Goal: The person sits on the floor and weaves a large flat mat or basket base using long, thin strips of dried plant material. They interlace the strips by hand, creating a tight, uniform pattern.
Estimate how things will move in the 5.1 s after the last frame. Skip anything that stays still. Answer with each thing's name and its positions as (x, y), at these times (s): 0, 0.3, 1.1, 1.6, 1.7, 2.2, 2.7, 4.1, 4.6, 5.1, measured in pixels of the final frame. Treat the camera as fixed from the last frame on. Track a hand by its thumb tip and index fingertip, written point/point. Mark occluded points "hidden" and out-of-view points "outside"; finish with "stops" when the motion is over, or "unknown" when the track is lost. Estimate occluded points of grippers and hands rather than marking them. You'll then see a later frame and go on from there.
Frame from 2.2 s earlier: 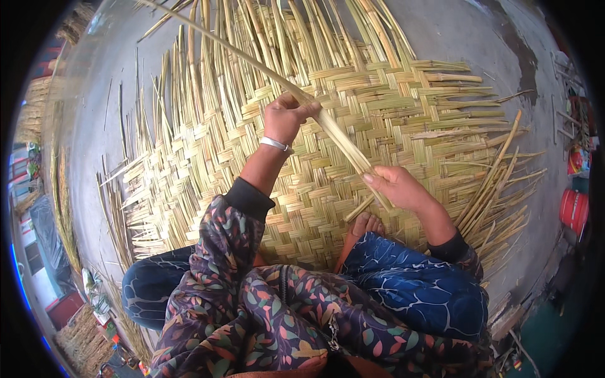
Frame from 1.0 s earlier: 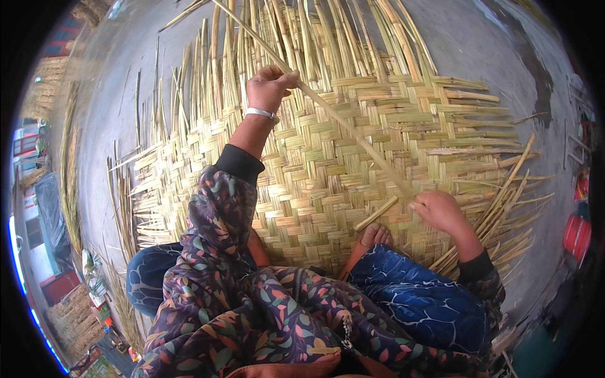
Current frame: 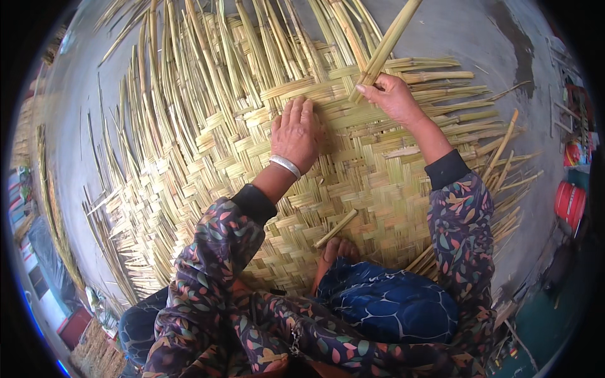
flattened reed strip: (391, 38) (367, 24) (344, 18) (345, 19) (341, 20) (333, 22) outside (313, 19) (321, 17) (321, 17)
left hand: (320, 125)/(308, 100) (320, 122)/(309, 96) (316, 99)/(309, 97) (315, 98)/(308, 96) (315, 99)/(309, 96) (314, 100)/(307, 100) (315, 104)/(308, 104) (309, 118)/(298, 95) (312, 127)/(295, 95) (269, 176)/(265, 142)
right hand: (359, 87)/(360, 88) (346, 70)/(347, 71) (333, 67)/(335, 69) (332, 65)/(336, 70) (331, 67)/(334, 71) (330, 75)/(337, 77) (326, 82)/(335, 76) (338, 74)/(340, 67) (342, 91)/(338, 79) (374, 102)/(389, 81)

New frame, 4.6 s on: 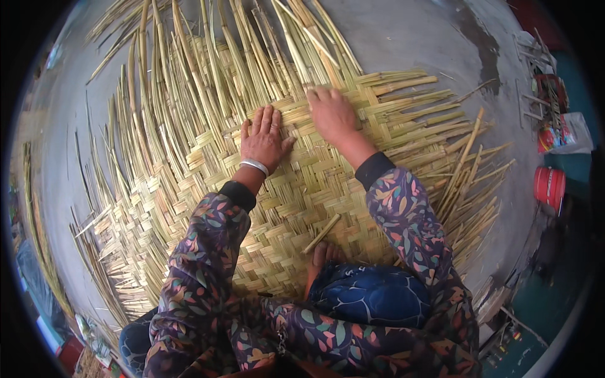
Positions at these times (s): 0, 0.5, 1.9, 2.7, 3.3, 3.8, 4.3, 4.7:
yellowish reed stalk: (463, 159) (463, 159) hidden (448, 191) (453, 218) (459, 176) (459, 176) hidden
left hand: (292, 138)/(276, 110) (256, 183)/(251, 153) (198, 263)/(188, 250) (132, 212)/(130, 197) (172, 221)/(172, 205) (167, 211)/(164, 200) (165, 276)/(171, 270) (152, 252)/(164, 250)
right hand: (316, 105)/(313, 95) (345, 113)/(358, 94) (347, 227)/(341, 214) (411, 223)/(423, 220) (425, 220)/(424, 224) (434, 189)/(435, 190) (301, 124)/(295, 106) (285, 143)/(269, 125)

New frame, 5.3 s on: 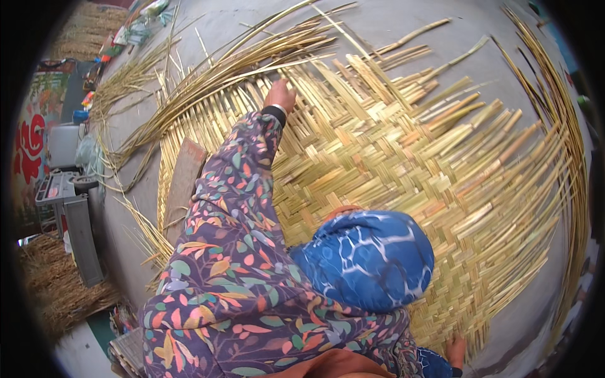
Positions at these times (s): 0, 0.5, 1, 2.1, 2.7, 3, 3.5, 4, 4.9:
long tapered reed strip: (260, 72) (256, 75) (256, 70) (280, 81) (369, 113) (326, 191) (408, 258) (420, 211) (349, 174)
left hand: (295, 88)/(288, 81) (269, 78)/(268, 69) (266, 73)/(258, 68) (339, 68)/(342, 60) (232, 140)/(220, 143) (202, 141)/(229, 139) (176, 101)/(190, 93) unknown
right hand: (450, 340)/(457, 332) (495, 301)/(500, 288) (499, 210)/(503, 197) (434, 149)/(431, 124) unknown

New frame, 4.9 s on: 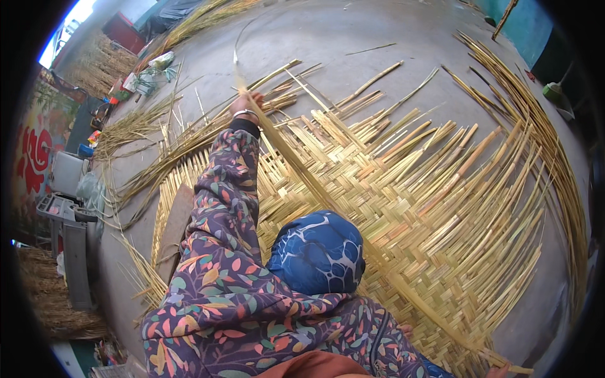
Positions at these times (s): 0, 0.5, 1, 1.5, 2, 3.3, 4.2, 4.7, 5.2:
long tapered reed strip: (326, 200) (409, 236) (460, 245) (469, 193) (450, 171) (453, 193) (450, 218) (463, 217) (461, 216)
left hand: (245, 92)/(253, 93) (382, 91)/(382, 81) (443, 240)/(436, 234) (456, 205)/(450, 205) (445, 188)/(443, 188) (456, 200)/(454, 209) (457, 218)/(461, 226) (466, 223)/(467, 234) (460, 228)/(462, 236)
right hand: (495, 354)/(497, 353) (511, 310)/(509, 306) (516, 291)/(514, 288) (489, 257)/(485, 251) (484, 252)/(482, 255) (502, 257)/(487, 247) (495, 240)/(489, 238) (519, 233)/(509, 234) (510, 220)/(502, 219)

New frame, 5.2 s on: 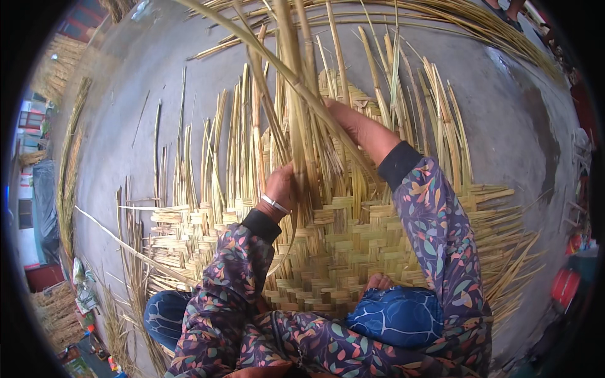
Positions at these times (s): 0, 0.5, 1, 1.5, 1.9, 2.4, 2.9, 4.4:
long tapered reed strip: (285, 156) (303, 140) (300, 152) (346, 167) (351, 183) (376, 185) (374, 185) (341, 185)
left hand: (297, 161)/(309, 161) (311, 160)/(321, 162) (308, 166)/(315, 166) (285, 179)/(286, 180) (280, 189)/(271, 186) (269, 190)/(266, 190) (272, 191)/(264, 193) (274, 192)/(266, 191)
right hand: (303, 104)/(302, 113) (326, 91)/(322, 96) (346, 78)/(345, 76) (418, 148)/(415, 147) (443, 169)/(443, 167) (436, 177)/(438, 178) (436, 172)/(428, 171) (426, 166)/(420, 163)

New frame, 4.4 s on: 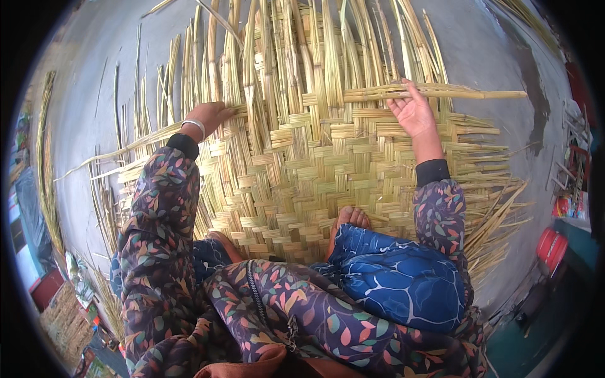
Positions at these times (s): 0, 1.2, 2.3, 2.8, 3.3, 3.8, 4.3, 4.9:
long tapered reed strip: (310, 99) (317, 106) (353, 103) (350, 105) (349, 107) (348, 110) (352, 110) (338, 100)
left hand: (230, 114)/(223, 115) (236, 113)/(231, 101) (343, 107)/(328, 111) (342, 103)/(327, 110) (339, 106)/(322, 109) (336, 110)/(322, 109) (340, 105)/(331, 102) (313, 69)/(296, 62)
right hand: (413, 83)/(404, 80) (406, 93)/(404, 91) (406, 107)/(395, 100) (409, 99)/(397, 96) (405, 104)/(395, 101) (382, 117)/(379, 111) (424, 119)/(413, 114) (389, 99)/(380, 97)

